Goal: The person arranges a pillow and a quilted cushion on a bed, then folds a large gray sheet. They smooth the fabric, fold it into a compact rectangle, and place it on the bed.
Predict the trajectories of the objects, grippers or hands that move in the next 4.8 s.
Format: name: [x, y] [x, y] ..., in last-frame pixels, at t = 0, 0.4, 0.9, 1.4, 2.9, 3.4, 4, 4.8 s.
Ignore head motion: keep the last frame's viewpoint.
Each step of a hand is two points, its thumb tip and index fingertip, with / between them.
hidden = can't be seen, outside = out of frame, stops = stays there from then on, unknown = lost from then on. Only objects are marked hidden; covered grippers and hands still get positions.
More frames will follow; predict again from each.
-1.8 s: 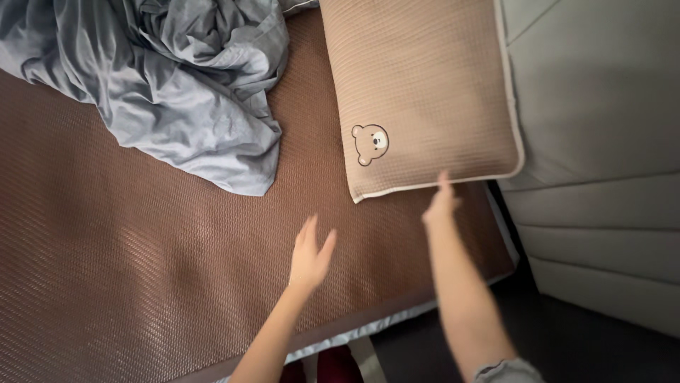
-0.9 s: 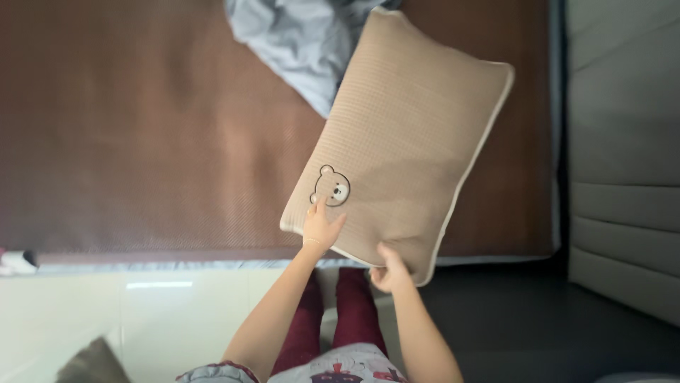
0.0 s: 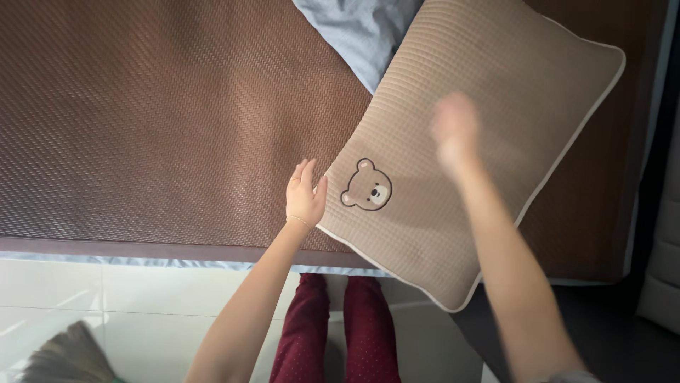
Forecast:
beige pillow with bear patch: [467, 144] [467, 144] [459, 151] outside [537, 207] stops
left hand: [324, 179]/[312, 161] [321, 175]/[309, 162] [354, 201]/[317, 176] [600, 291]/[556, 260] outside outside outside outside
right hand: [440, 115]/[437, 120] [303, 276]/[297, 260] [491, 215]/[527, 216] outside [524, 39]/[512, 36] [581, 2]/[569, 6] outside outside/[590, 2]

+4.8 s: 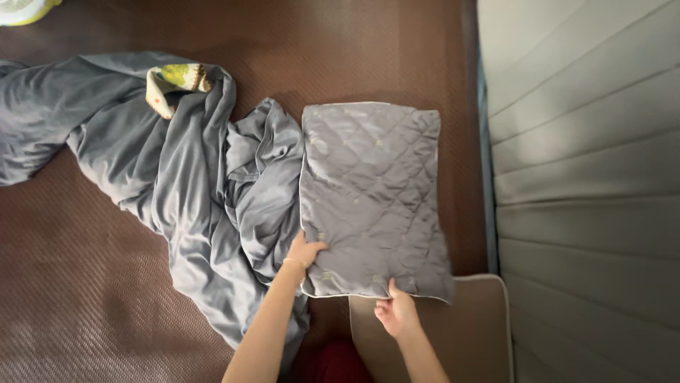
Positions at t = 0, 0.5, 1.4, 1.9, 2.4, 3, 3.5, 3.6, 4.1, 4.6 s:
gray quilted cushion: [372, 200] [376, 252] [396, 374] outside outside outside outside stops
left hand: [327, 243]/[315, 230] [318, 294]/[320, 287] [324, 320]/[329, 316] outside outside outside outside outside [198, 307]/[196, 295] [177, 307]/[151, 292]
right hand: [392, 279]/[381, 283] [387, 325]/[398, 314] outside outside outside outside outside outside [264, 313]/[266, 300] [177, 190]/[164, 168]

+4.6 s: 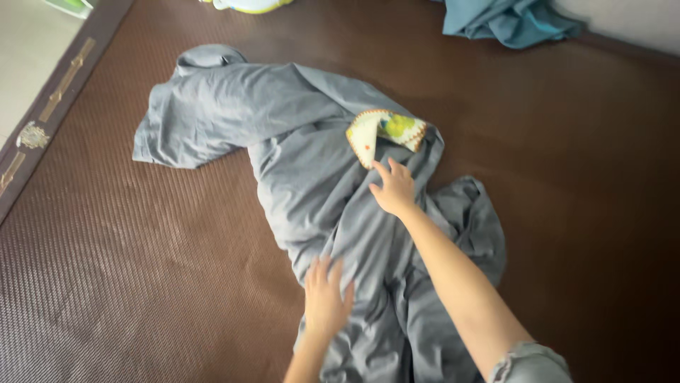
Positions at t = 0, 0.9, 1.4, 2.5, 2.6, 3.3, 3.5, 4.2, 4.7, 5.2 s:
small oval patterned baby pillow: [382, 133] [377, 254] [474, 348] outside outside outside stops
large gray sheet: [340, 197] [340, 197] [340, 197] [340, 197] [340, 197] [340, 197] [446, 250] [509, 325] [516, 359] [488, 290]
left hand: [351, 283]/[339, 259] [359, 260]/[364, 258] outside outside outside [498, 380]/[486, 347] [480, 379]/[456, 338] [383, 333]/[384, 325] [433, 364]/[420, 349] outside/[401, 350]
right hand: [372, 186]/[373, 164] [403, 322]/[420, 306] outside/[536, 382] outside outside [529, 381]/outside [529, 376]/[531, 377] outside outside outside

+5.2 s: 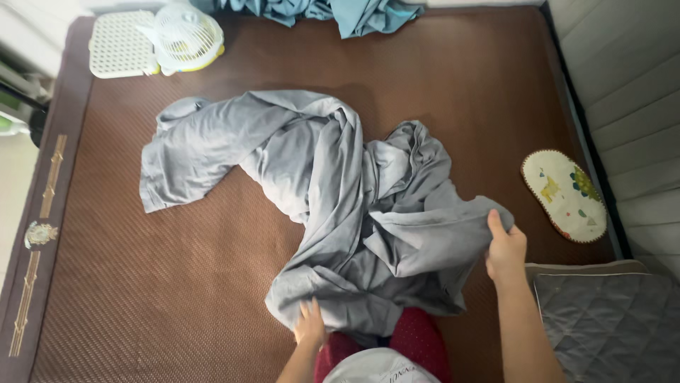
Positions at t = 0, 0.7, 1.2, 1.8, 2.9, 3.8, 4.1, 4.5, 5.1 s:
large gray sheet: [340, 202] [318, 173] [349, 165] outside [291, 282] hidden [292, 319] [254, 301] [151, 357]
left hand: [326, 335]/[311, 295] [323, 238]/[322, 225] [259, 225]/[282, 154] outside/[536, 256] [183, 220]/[189, 220] unknown
right hand: [493, 214]/[486, 211] [457, 203]/[464, 201] [639, 114]/[601, 128] unknown

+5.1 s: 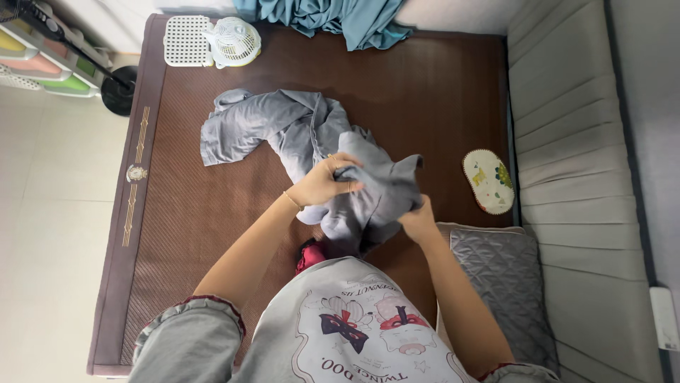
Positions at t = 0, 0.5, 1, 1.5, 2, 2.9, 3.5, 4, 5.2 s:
large gray sheet: [329, 160] [348, 168] [371, 150] [326, 140] [328, 167] [333, 161] [340, 183] [346, 174] [337, 171]
left hand: [362, 188]/[363, 171] [392, 189]/[388, 188] [377, 78]/[373, 81] outside [172, 27]/[161, 27] [376, 143]/[372, 138] [394, 172]/[389, 159] [410, 143]/[411, 143] [413, 184]/[408, 160]
right hand: [390, 210]/[389, 200] [407, 207]/[406, 193] [417, 208]/[431, 196] [477, 202]/[475, 202] [505, 224]/[520, 216] [384, 161]/[396, 145] [438, 177]/[442, 170] [456, 177]/[462, 176] [428, 173]/[429, 177]

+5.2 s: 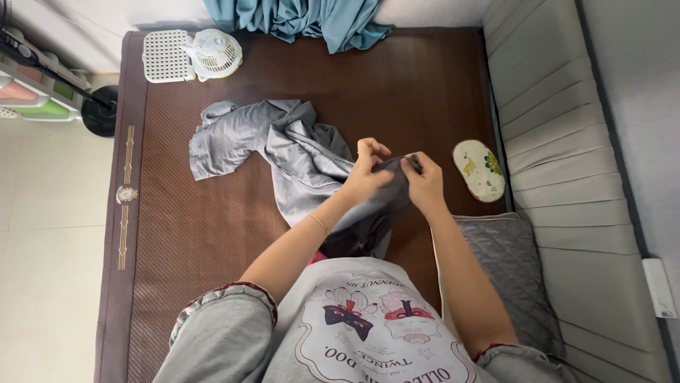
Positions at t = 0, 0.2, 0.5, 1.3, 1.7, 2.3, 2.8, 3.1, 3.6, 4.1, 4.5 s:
large gray sheet: [313, 170] [323, 171] [338, 175] [350, 179] [359, 185] [414, 129] [331, 198] [311, 201] [368, 178] [334, 190] [332, 193]
left hand: [389, 173]/[381, 150] [394, 188]/[394, 181] [410, 192]/[409, 174] [391, 203]/[403, 198] [372, 190]/[379, 186] [328, 19]/outside [275, 233]/[268, 236] [291, 216]/[285, 216] [315, 152]/[307, 151] [331, 202]/[316, 203] [315, 180]/[308, 178]
right hand: [402, 160]/[404, 164] [438, 168]/[437, 173] [490, 196]/[486, 199] [515, 243]/[510, 242] [674, 326]/[645, 320] outside [493, 207]/[493, 208] [460, 225]/[472, 228] [602, 208]/[596, 209] [589, 229]/[584, 227] [594, 207]/[586, 205]

